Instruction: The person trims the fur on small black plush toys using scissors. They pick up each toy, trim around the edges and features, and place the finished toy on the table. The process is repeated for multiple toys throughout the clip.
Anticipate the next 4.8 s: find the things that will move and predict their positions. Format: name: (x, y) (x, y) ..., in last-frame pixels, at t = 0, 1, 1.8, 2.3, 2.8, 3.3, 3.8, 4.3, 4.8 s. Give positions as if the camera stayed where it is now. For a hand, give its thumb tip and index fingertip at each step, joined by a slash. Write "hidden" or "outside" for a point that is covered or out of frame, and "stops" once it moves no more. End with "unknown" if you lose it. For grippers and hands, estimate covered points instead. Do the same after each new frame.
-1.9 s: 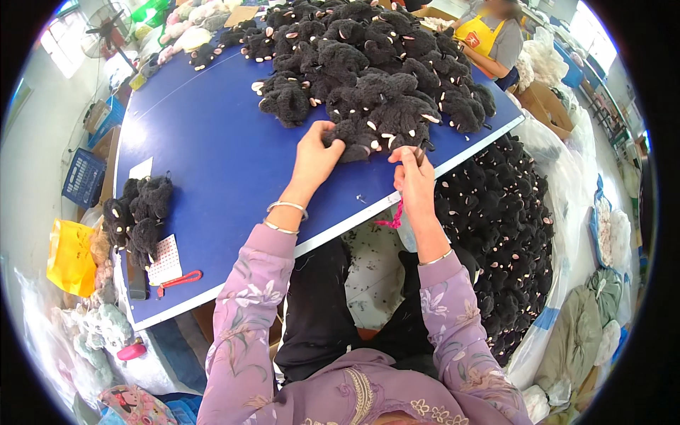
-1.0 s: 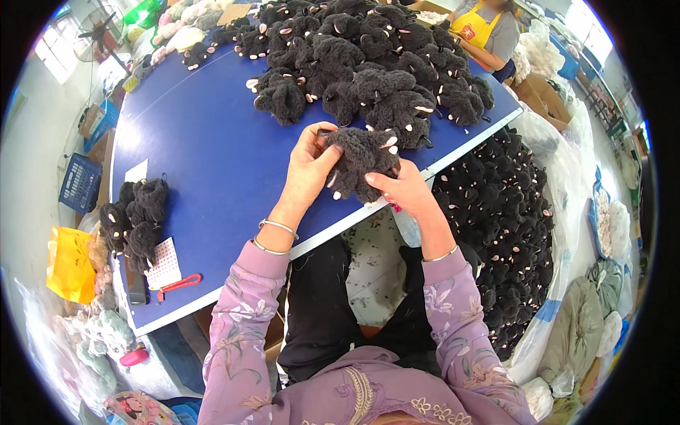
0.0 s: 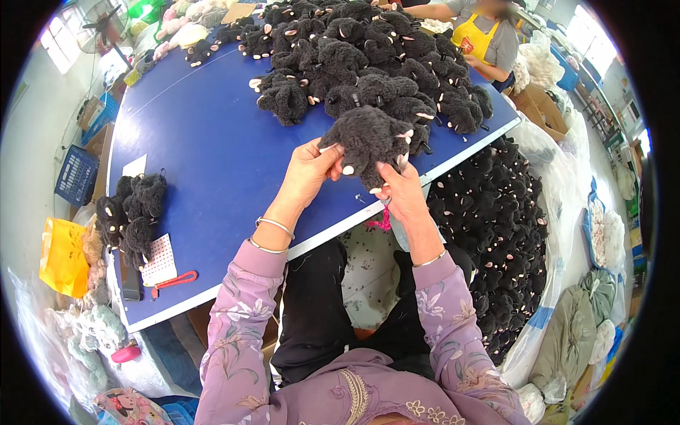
small scissors with pink cord: (403, 163) (389, 164) (456, 142) (399, 151) (391, 158) (411, 154) (418, 156) (406, 156) (419, 153)
black plush toy: (367, 143) (343, 165) (155, 169) (178, 204) stops
black plush toy: (408, 115) (408, 115) (408, 115) (372, 131) (362, 138) (375, 166) (375, 147) (355, 148) (386, 180)
left hand: (337, 144)/(344, 152) (329, 136)/(333, 136) (147, 167)/(138, 172) (304, 144)/(303, 135) (352, 172)/(344, 161) (330, 141)/(332, 124) (356, 160)/(357, 148) (331, 150)/(331, 144) (368, 194)/(369, 183)
right hand: (378, 164)/(378, 155) (368, 171)/(369, 155) (433, 133)/(443, 131) (384, 158)/(387, 159) (373, 158)/(379, 155) (395, 166)/(389, 148) (397, 163)/(397, 146) (386, 162)/(387, 154) (402, 155)/(392, 147)

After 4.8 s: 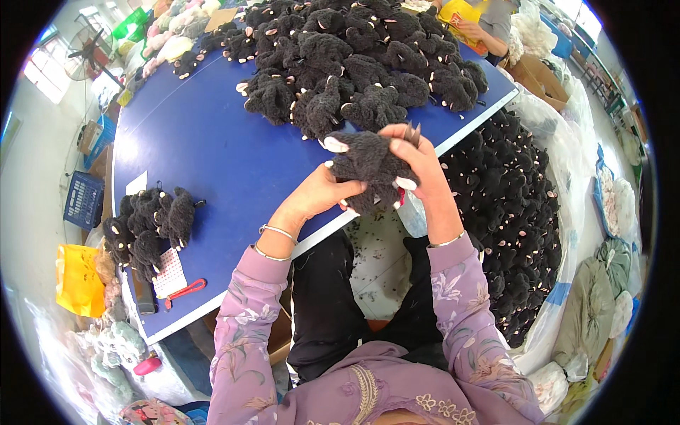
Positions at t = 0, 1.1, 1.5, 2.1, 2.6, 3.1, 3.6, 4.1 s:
small scissors with pink cord: (412, 136) (393, 151) (456, 127) (414, 123) (411, 128) (408, 133) (416, 127) (418, 129)
black plush toy: (371, 170) (349, 147) (574, 102) hidden hidden hidden hidden hidden
black plush toy: (375, 108) (375, 108) (375, 108) (364, 145) (359, 162) (372, 155) (375, 154) (386, 159)
left hand: (364, 184)/(365, 173) (328, 140)/(331, 141) (312, 132)/(320, 135) (352, 160)/(328, 117) (348, 149)/(357, 148) (372, 180)/(369, 170) (369, 183)/(367, 188) (369, 190)/(367, 188)
right hand: (395, 141)/(384, 134) (368, 152)/(374, 157) (461, 101)/(444, 87) (393, 128)/(385, 127) (387, 129)/(373, 134) (387, 132)/(382, 132) (398, 127)/(394, 130) (396, 131)/(390, 132)

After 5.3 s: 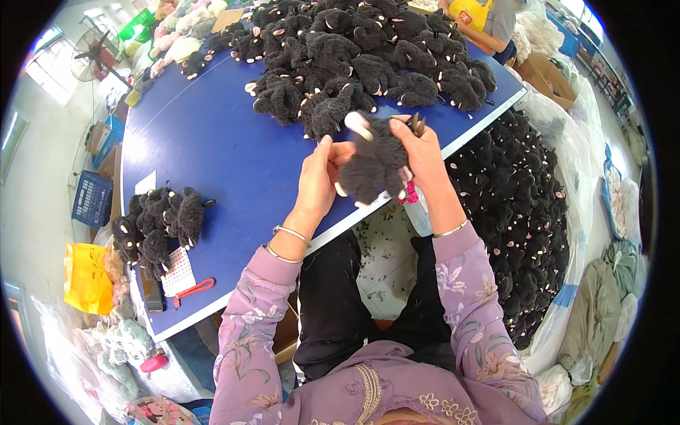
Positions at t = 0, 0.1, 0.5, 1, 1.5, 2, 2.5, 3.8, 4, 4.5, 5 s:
small scissors with pink cord: (416, 126) (424, 124) (433, 127) (409, 133) (406, 136) (402, 144) (398, 152) (404, 140) (391, 155) (401, 143) (407, 139)
black plush toy: (375, 161) (382, 157) (294, 110) (199, 166) stops
black plush toy: (328, 112) (328, 112) (331, 111) (333, 111) (353, 138) (395, 120) (363, 143) (143, 215) stops
black plush toy: hidden hidden hidden hidden (317, 122) (317, 122) (317, 122) (330, 137) (344, 147) (363, 150) (374, 167)
left hand: (329, 139)/(352, 148) (341, 144)/(361, 158) (295, 135)/(310, 128) (331, 136)/(311, 112) (330, 130)/(342, 139) (330, 127)/(344, 132) (352, 139)/(355, 133) (329, 143)/(306, 117) (340, 155)/(333, 136) (326, 129)/(351, 137) (375, 181)/(371, 187)
right hand: (394, 124)/(388, 122) (400, 122)/(394, 120) (420, 115)/(405, 122) (401, 122)/(388, 126) (385, 136)/(386, 124) (397, 138)/(384, 132) (377, 158)/(373, 161) (381, 144)/(377, 148) (374, 160)/(373, 129) (371, 152)/(374, 139) (384, 134)/(381, 146)

